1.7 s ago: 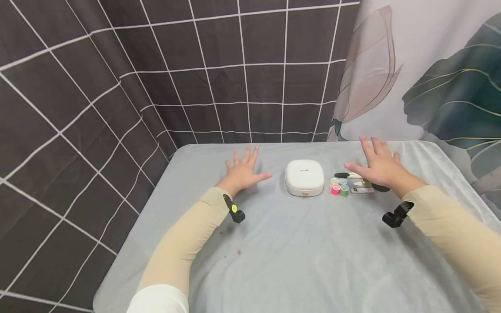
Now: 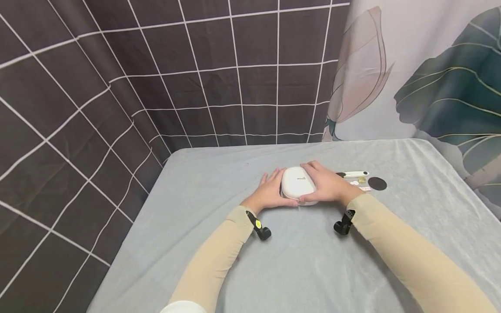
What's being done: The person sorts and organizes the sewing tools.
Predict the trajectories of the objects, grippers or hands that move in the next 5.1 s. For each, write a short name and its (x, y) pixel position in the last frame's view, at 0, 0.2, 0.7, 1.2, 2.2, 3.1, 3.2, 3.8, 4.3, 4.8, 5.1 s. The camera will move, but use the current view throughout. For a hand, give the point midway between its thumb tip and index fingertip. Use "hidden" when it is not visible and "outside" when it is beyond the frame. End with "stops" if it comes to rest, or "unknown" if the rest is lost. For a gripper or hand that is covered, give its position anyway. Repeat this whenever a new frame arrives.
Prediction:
right hand: (303, 181) (304, 182) (303, 182) (304, 177) (308, 142) (316, 136) (319, 135) (331, 150) (325, 174) (316, 185) (315, 184)

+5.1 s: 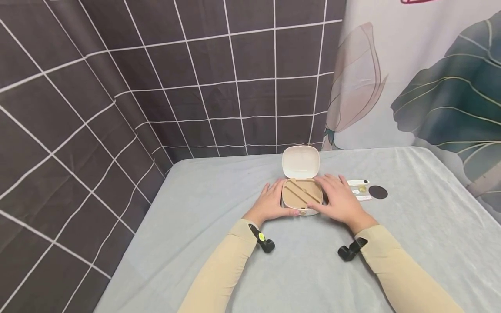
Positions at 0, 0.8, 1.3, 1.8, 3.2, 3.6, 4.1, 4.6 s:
tan wooden insert tray: (302, 194) (299, 194) (299, 194) (299, 194) (340, 179) (366, 177) (391, 179) (406, 183)
right hand: (314, 192) (302, 191) (303, 191) (303, 190) (347, 175) (373, 174) (399, 175) (414, 180)

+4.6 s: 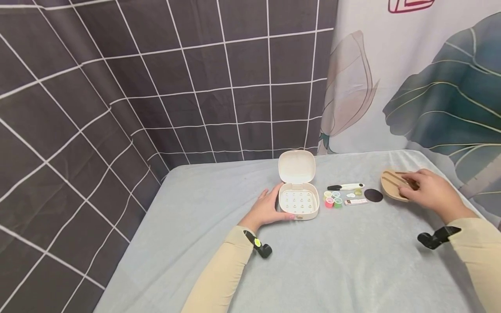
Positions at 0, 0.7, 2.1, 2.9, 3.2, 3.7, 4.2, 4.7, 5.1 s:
tan wooden insert tray: (400, 185) (399, 185) (386, 179) (391, 179) stops
right hand: (407, 183) (406, 182) (392, 177) (367, 165) (352, 170) (332, 183) (329, 191) stops

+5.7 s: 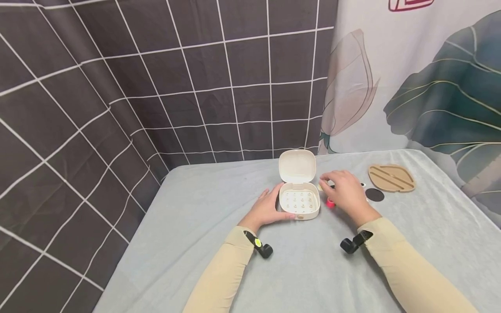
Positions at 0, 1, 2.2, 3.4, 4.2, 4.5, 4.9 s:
yellow thread spool: (321, 186) (288, 189) hidden hidden hidden hidden (287, 192)
right hand: (325, 180) (291, 187) (287, 191) (289, 192) (291, 192) (290, 192) (297, 183)

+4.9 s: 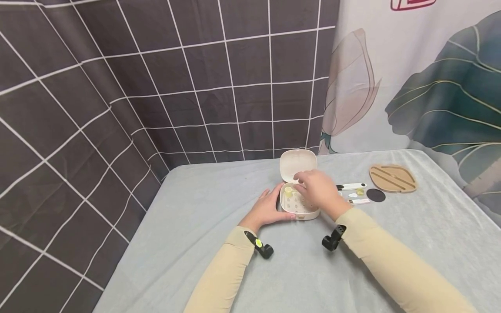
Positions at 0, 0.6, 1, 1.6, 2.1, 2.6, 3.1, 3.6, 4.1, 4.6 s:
pink thread spool: (332, 203) (332, 203) (332, 203) (332, 202) (329, 200) (328, 197) (320, 188) (305, 188) (298, 190) (296, 193)
right hand: (298, 183) (326, 187) (332, 198) (335, 202) (333, 200) (332, 196) (324, 188) (309, 188) (302, 192) (301, 193)

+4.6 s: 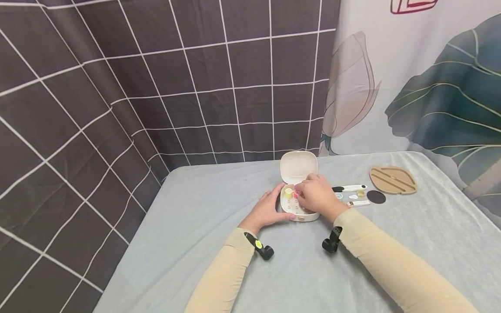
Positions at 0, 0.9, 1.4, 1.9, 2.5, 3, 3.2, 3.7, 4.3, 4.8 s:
right hand: (301, 195) (297, 193) (297, 192) (299, 193) (322, 181) (339, 187) (342, 191) stops

